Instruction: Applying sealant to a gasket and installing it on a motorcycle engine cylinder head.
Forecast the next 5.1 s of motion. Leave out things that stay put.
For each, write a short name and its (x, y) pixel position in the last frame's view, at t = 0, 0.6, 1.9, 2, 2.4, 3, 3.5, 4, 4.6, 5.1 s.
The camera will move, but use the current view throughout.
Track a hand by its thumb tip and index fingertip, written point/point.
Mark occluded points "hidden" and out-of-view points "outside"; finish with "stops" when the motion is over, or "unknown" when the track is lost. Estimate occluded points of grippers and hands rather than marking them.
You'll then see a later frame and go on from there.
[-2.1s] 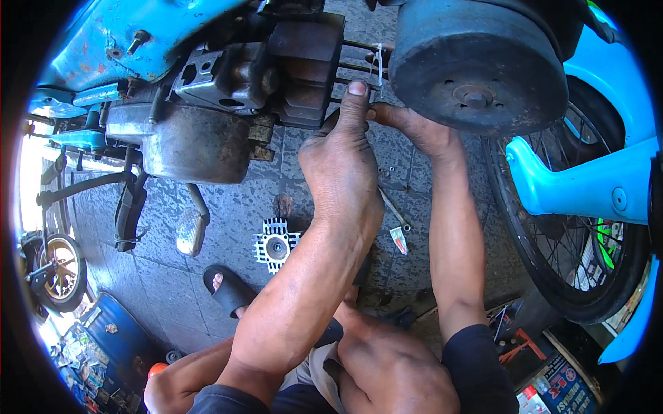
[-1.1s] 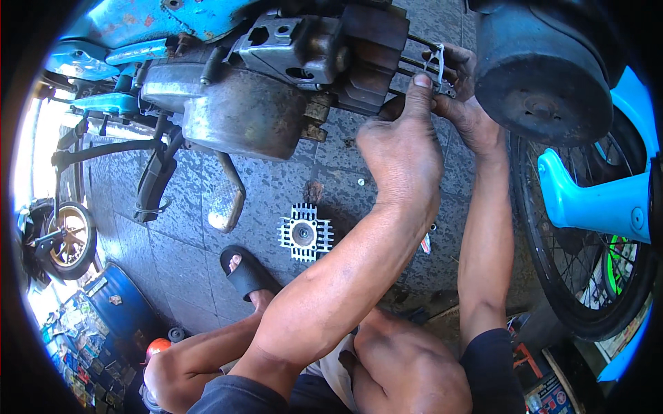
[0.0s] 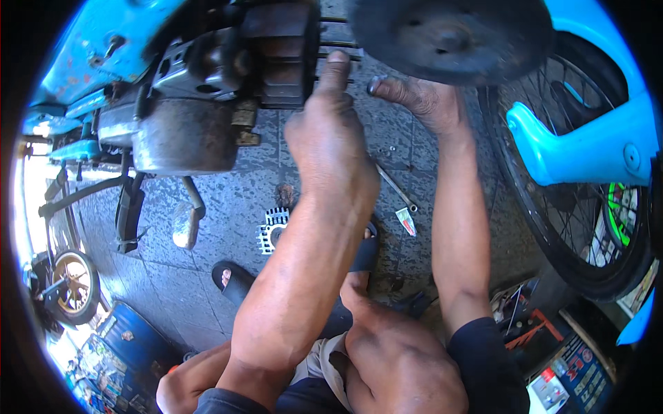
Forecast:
thin metal head gasket: hidden hidden (372, 53) (374, 52) (374, 49) (371, 46) (370, 43) (364, 45) (359, 51) (369, 57)
left hand: (333, 54)/(345, 80) (324, 55)/(335, 66) (337, 59)/(353, 81) (337, 61)/(354, 83) (336, 60)/(353, 82) (344, 58)/(361, 76) (346, 55)/(365, 78) (313, 55)/(326, 23) (332, 28)/(341, 7) (340, 22)/(346, 2)
right hand: (365, 89)/(377, 50) (360, 82)/(350, 87) (378, 98)/(385, 32) (382, 98)/(390, 30) (386, 93)/(388, 32) (375, 94)/(381, 35) (374, 91)/(376, 37) (361, 84)/(365, 36) (361, 82)/(366, 45) (363, 79)/(369, 47)

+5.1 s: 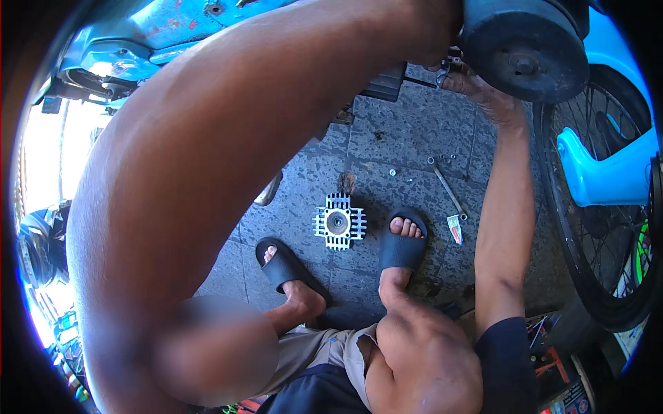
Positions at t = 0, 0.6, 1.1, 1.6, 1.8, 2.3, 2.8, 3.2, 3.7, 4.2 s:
thin metal head gasket: (449, 68) hidden hidden (450, 91) (424, 92) (427, 89) (428, 88) (423, 85) (422, 79) (428, 77)
left hand: (428, 33)/(433, 17) (436, 30)/(440, 15) (427, 48)/(428, 29) (417, 93)/(421, 103) (413, 86)/(418, 96) (416, 85)/(413, 98) (417, 87)/(412, 95) (415, 86)/(407, 90) (409, 83)/(406, 92) (409, 82)/(408, 92)
right hand: (442, 86)/(448, 59) (434, 86)/(436, 55) (470, 83)/(465, 74) (442, 100)/(443, 91) (439, 105)/(449, 72) (433, 103)/(440, 59) (432, 103)/(441, 67) (424, 106)/(435, 67) (418, 101)/(431, 60) (433, 100)/(436, 63)

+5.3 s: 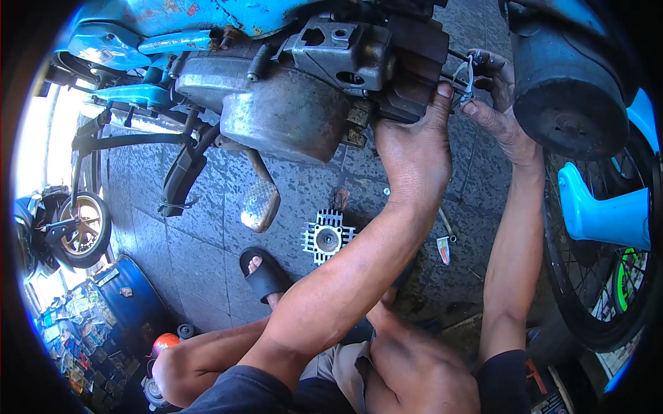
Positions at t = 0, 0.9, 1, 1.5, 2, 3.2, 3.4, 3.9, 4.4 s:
thin metal head gasket: (464, 81) (456, 80) (456, 79) (453, 78) hidden (441, 83) (445, 84) stops
left hand: (446, 91)/(429, 90) (445, 88)/(427, 86) (443, 89)/(425, 88) (455, 158)/(446, 135) (445, 94)/(469, 71) (429, 117)/(439, 120) (430, 117)/(437, 119) (433, 113)/(439, 113) (425, 107)/(434, 104)
right hand: (464, 112)/(480, 63) (506, 104)/(485, 81) (501, 105)/(484, 81) (461, 105)/(476, 71) (454, 103)/(472, 66) (444, 126)/(469, 87) (445, 121)/(465, 82) (444, 121)/(464, 83) (450, 120)/(462, 86)

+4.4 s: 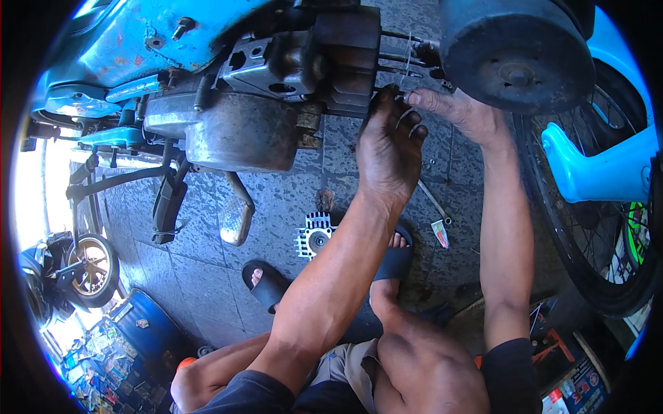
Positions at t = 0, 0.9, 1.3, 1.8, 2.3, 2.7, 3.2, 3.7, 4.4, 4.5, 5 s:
thin metal head gasket: (408, 64) (407, 65) (402, 83) (403, 73) (404, 63) (405, 60) (408, 72) stops
finned aluminium cylinder head: (316, 238) (316, 238) (316, 238) (316, 238) (316, 238) (316, 238) (316, 238) (331, 255) (390, 257) (391, 253) (422, 254)
left hand: (383, 95)/(394, 89) (377, 89)/(398, 68) (372, 86)/(395, 66) (371, 82)/(385, 67) (381, 101)/(398, 82) (388, 111)/(404, 100) (377, 282)/(365, 283) (333, 266)/(325, 206) (316, 221)/(377, 188) (316, 208)/(385, 179) (373, 180)/(408, 188)
right hand: (410, 102)/(418, 65) (401, 112)/(408, 77) (398, 104)/(411, 55) (420, 70)/(425, 39) (412, 91)/(419, 53) (405, 94)/(425, 50) (471, 161)/(467, 162) (438, 249)/(438, 257) (452, 229)/(445, 235) (451, 244)/(449, 227) (378, 277)/(422, 171)

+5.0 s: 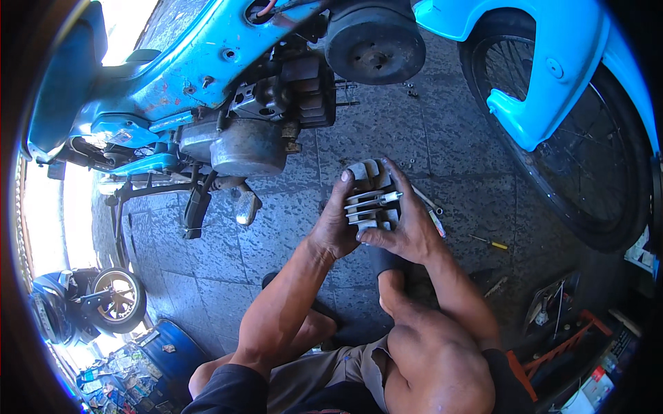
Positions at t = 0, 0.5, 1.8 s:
finned aluminium cylinder head: (371, 199) (394, 166) (407, 86)
left hand: (342, 168)/(382, 178) (337, 173)/(357, 180) (140, 226)/(160, 204)
right hand: (360, 243)/(388, 160) (446, 164)/(406, 142) (435, 73)/(416, 61)

